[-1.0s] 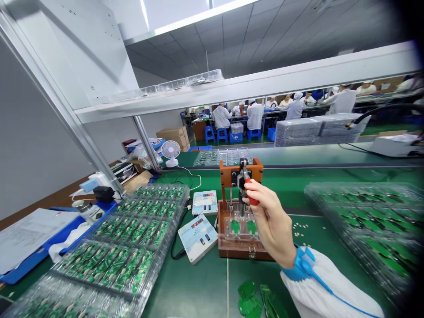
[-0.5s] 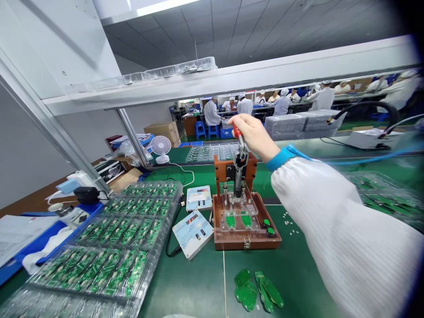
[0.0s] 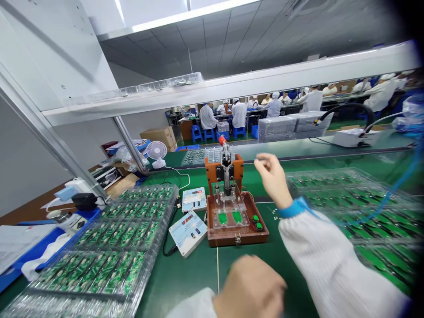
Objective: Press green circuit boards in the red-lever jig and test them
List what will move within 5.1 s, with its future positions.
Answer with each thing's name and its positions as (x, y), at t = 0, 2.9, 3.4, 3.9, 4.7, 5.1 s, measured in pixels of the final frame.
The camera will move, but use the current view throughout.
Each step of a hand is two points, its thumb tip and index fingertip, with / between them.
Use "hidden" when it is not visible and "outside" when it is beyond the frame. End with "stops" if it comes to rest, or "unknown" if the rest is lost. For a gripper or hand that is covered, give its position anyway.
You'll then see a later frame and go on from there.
green circuit board: (261, 278) (261, 278) (261, 278) (261, 278) (262, 280) (252, 233)
right hand: (253, 161)/(251, 158) (392, 184)/(399, 183) (397, 180)/(404, 178) (339, 269)/(329, 265) (268, 300)/(259, 277) (251, 243)/(250, 232)

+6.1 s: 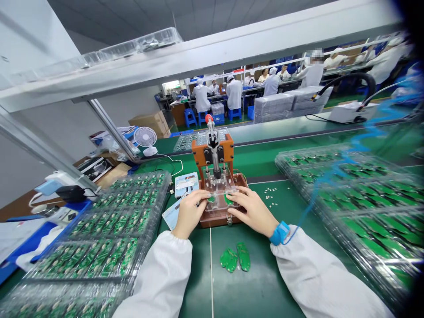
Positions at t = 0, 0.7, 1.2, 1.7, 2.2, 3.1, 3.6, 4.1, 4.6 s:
red-handled jig lever: (209, 119) (209, 119) (209, 119) (209, 119) (209, 119) (210, 162) (215, 168) (217, 161) (218, 163)
left hand: (204, 198)/(211, 199) (205, 204)/(216, 202) (208, 203)/(215, 203) (210, 208)/(218, 208) (241, 237)/(247, 234) (242, 236)/(247, 235) (228, 231)/(237, 231) (189, 211)/(189, 189) (192, 219)/(192, 189)
right hand: (229, 209)/(225, 198) (230, 208)/(226, 198) (231, 208)/(226, 199) (238, 201)/(234, 205) (215, 111)/(217, 111) (219, 176)/(202, 165) (221, 182)/(210, 168) stops

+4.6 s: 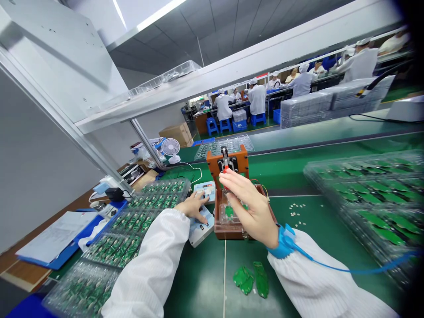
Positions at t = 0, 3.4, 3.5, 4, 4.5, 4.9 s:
red-handled jig lever: (228, 176) (216, 177) stops
right hand: (231, 195)/(219, 179) (235, 241)/(242, 239) (234, 238)/(244, 240) (230, 247)/(227, 228) (222, 247)/(216, 230) (218, 243)/(223, 237)

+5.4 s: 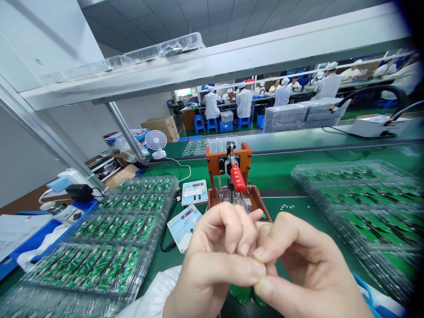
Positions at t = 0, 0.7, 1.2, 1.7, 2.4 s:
red-handled jig lever: (238, 178) (238, 179) (238, 181) (231, 115) (225, 127)
left hand: (272, 278)/(224, 256) (136, 183)/(134, 181) (131, 191)/(127, 193) (134, 189)/(130, 193) (221, 212)/(222, 205)
right hand: (242, 273)/(267, 278) (241, 197)/(234, 176) (240, 191)/(229, 176) (226, 101)/(219, 113) (243, 207)/(241, 205)

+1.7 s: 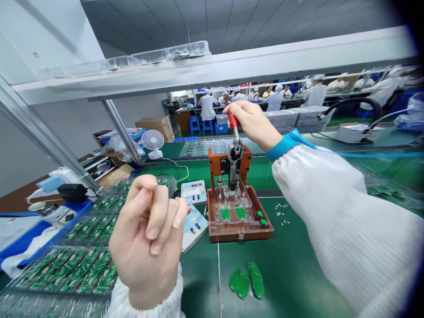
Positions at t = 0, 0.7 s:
red-handled jig lever: (233, 118) (226, 129)
left hand: (151, 185)/(154, 187) (221, 210)/(222, 204)
right hand: (230, 106)/(223, 116) (242, 206)/(240, 204)

